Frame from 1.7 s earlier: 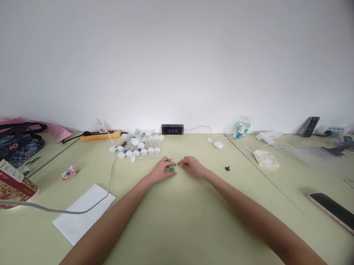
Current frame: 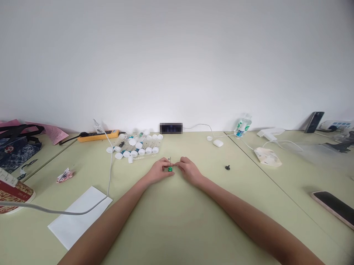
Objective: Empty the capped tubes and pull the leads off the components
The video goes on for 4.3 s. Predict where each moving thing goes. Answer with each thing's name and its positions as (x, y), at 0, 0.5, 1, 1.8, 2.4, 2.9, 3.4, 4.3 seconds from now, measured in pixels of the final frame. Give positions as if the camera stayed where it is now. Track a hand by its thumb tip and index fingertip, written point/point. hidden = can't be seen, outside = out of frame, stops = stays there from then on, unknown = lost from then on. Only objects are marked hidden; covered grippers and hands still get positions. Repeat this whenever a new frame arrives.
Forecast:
left hand: (175, 173)/(176, 165) (174, 174)/(177, 165) (173, 174)/(176, 164) (172, 172)/(175, 169) (175, 175)/(171, 171) stops

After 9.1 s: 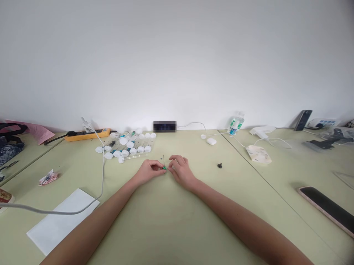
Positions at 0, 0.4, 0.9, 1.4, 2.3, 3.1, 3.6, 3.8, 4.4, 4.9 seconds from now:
green component with metal stem: (164, 168) (165, 168) (164, 168) (165, 168) (164, 168) (165, 169) (165, 167) (166, 167) (160, 159) (159, 158)
left hand: (166, 170)/(165, 171) (166, 171)/(165, 170) (166, 171)/(164, 170) (166, 170)/(165, 170) (166, 171)/(165, 171) (166, 171)/(165, 170) (166, 169)/(166, 168) (167, 169)/(168, 168) (162, 162)/(163, 161) (158, 159)/(159, 155)

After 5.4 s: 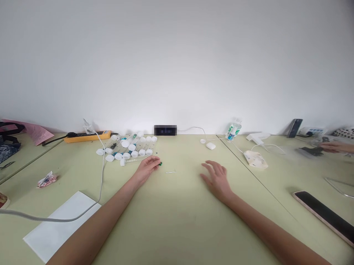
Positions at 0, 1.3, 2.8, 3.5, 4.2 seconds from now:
green component with metal stem: (160, 164) (161, 163) (167, 164) stops
left hand: (160, 162)/(161, 161) (159, 161)/(160, 161) (165, 163)/(165, 163) stops
right hand: (204, 174)/(203, 165) (200, 165)/(203, 167) (173, 167)/(171, 164) (175, 165)/(174, 165) (174, 162)/(174, 163)

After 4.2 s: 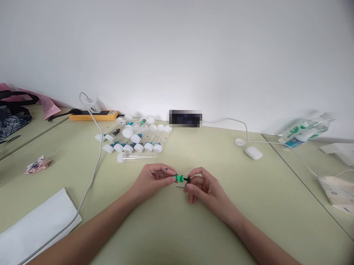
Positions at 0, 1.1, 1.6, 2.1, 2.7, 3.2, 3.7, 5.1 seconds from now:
green component with metal stem: (179, 179) (172, 186) (178, 189) (181, 187) (187, 184) stops
small black plastic fitting: (188, 180) (164, 185) (169, 187) (175, 186) (180, 185) stops
left hand: (176, 179)/(176, 177) (180, 191)/(181, 177) (183, 198)/(184, 182) (177, 185)/(185, 175) (179, 188)/(180, 182) (179, 188)/(177, 185) stops
right hand: (191, 183)/(191, 179) (186, 200)/(179, 192) (187, 193)/(182, 187) (189, 190)/(183, 187) (191, 187)/(186, 182) stops

